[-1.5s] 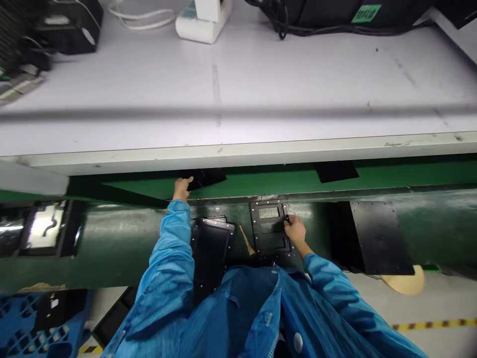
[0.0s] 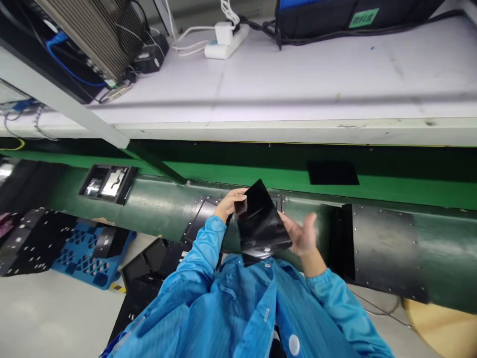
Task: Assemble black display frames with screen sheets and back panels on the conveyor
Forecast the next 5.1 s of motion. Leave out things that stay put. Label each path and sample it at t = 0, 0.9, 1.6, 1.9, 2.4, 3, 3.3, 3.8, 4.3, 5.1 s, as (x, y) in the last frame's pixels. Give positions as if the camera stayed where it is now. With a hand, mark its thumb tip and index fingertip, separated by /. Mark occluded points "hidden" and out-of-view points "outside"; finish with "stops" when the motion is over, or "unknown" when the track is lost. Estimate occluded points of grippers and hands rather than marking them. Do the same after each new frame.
black back panel with white label: (203, 219) (203, 219) (203, 219) (203, 219) (203, 219) (203, 219) (203, 219) (203, 219) (205, 221) (263, 232)
black display frame: (264, 221) (264, 221) (264, 221) (264, 221) (264, 221) (264, 221) (264, 221) (264, 221) (264, 221) (262, 233)
right hand: (306, 213)/(273, 217) (276, 221)/(279, 220) (279, 235)/(284, 233) (278, 242)/(284, 247) (277, 243)/(283, 247) (278, 214)/(283, 208) (276, 210)/(279, 207) (276, 205)/(280, 203) (253, 236)/(254, 237) (280, 232)/(280, 235)

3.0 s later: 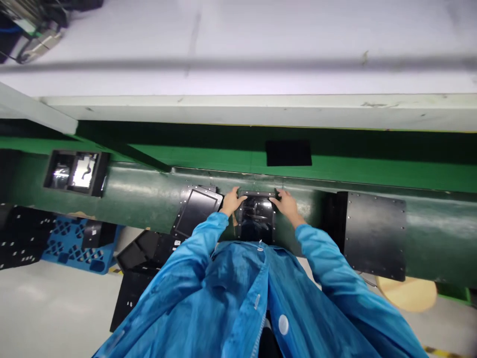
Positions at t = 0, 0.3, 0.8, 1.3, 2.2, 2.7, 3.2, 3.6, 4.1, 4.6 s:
black back panel with white label: (197, 212) (197, 212) (197, 212) (195, 212) (255, 220) (286, 229) (370, 237) stops
black display frame: (256, 217) (256, 217) (256, 217) (256, 217) (255, 223) (286, 232) (367, 239) hidden hidden hidden
black back panel with white label: hidden hidden hidden hidden (195, 214) (195, 214) (195, 214) (199, 210) (199, 211) (232, 209)
left hand: (245, 200)/(239, 193) (248, 195)/(244, 191) (245, 193)/(243, 189) (208, 222)/(205, 211) (241, 217)/(240, 213) unknown
right hand: (272, 202)/(277, 194) (269, 197)/(272, 193) (270, 193)/(273, 190) (246, 226)/(247, 226) (273, 220)/(273, 221) (308, 222)/(304, 229) (405, 244)/(405, 249) (250, 217)/(252, 217) (203, 215)/(209, 216) (234, 216)/(239, 209)

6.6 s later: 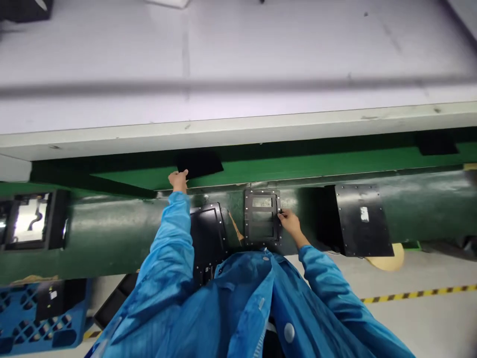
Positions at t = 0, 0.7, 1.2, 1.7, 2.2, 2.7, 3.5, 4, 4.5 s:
glossy black screen sheet: (200, 162) (264, 229) (260, 221) (262, 222) (260, 216) (261, 216) (264, 217) (264, 227) (264, 227)
left hand: (190, 168)/(181, 170) (259, 212)/(255, 213) (266, 229)/(259, 224) (259, 224)/(252, 227) (252, 224)/(246, 218) (253, 226)/(249, 224) (252, 239)/(246, 241) (252, 241)/(247, 243) (254, 208)/(250, 201)
right hand: (279, 214)/(280, 210) (285, 232)/(273, 220) (275, 218)/(276, 220) (275, 212)/(275, 216) (273, 211)/(274, 215) (277, 221)/(277, 221) (279, 237)/(282, 239) (279, 240)/(282, 242) (277, 207)/(278, 198)

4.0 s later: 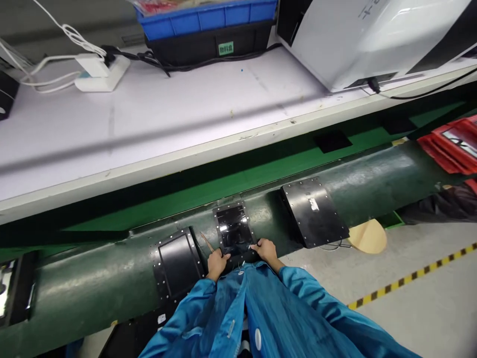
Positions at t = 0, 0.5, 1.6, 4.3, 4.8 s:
black back panel with white label: (177, 265) (177, 265) (169, 264) hidden (325, 210)
left hand: (227, 257)/(223, 260) (222, 223)/(218, 217) (200, 247)/(177, 245) (296, 210)/(281, 201) (170, 261)/(153, 265)
right hand: (253, 249)/(258, 250) (244, 216)/(244, 208) (242, 221)/(244, 217) unknown

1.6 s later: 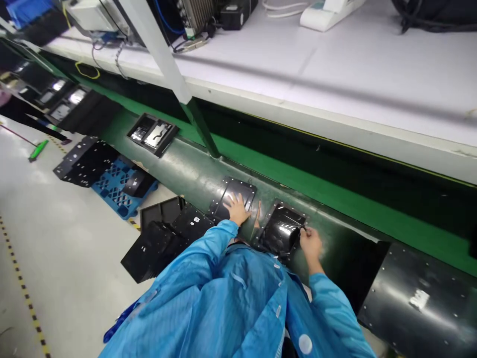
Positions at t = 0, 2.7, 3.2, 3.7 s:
black back panel with white label: (234, 201) hidden (441, 330) (441, 330)
black back panel with white label: hidden (236, 205) (236, 203) (266, 226)
left hand: (253, 211)/(242, 194) (391, 285)/(370, 257) (230, 200)/(219, 191) (271, 226)/(262, 206)

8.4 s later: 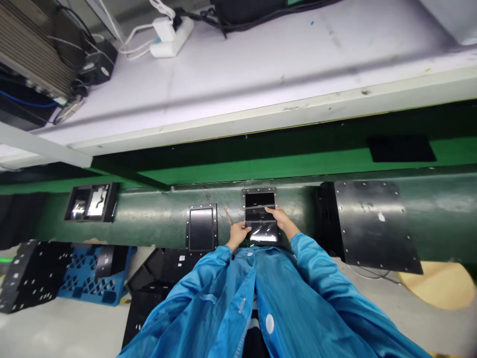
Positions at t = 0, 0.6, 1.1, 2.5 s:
glossy black screen sheet: (262, 227) (259, 216) (261, 212) (256, 224)
left hand: (251, 228)/(250, 226) (248, 225)/(243, 226) (249, 235)/(244, 236) (246, 205)/(242, 199)
right hand: (263, 207)/(266, 209) (269, 212)/(275, 205) (274, 235)/(281, 234) (266, 203)/(268, 197)

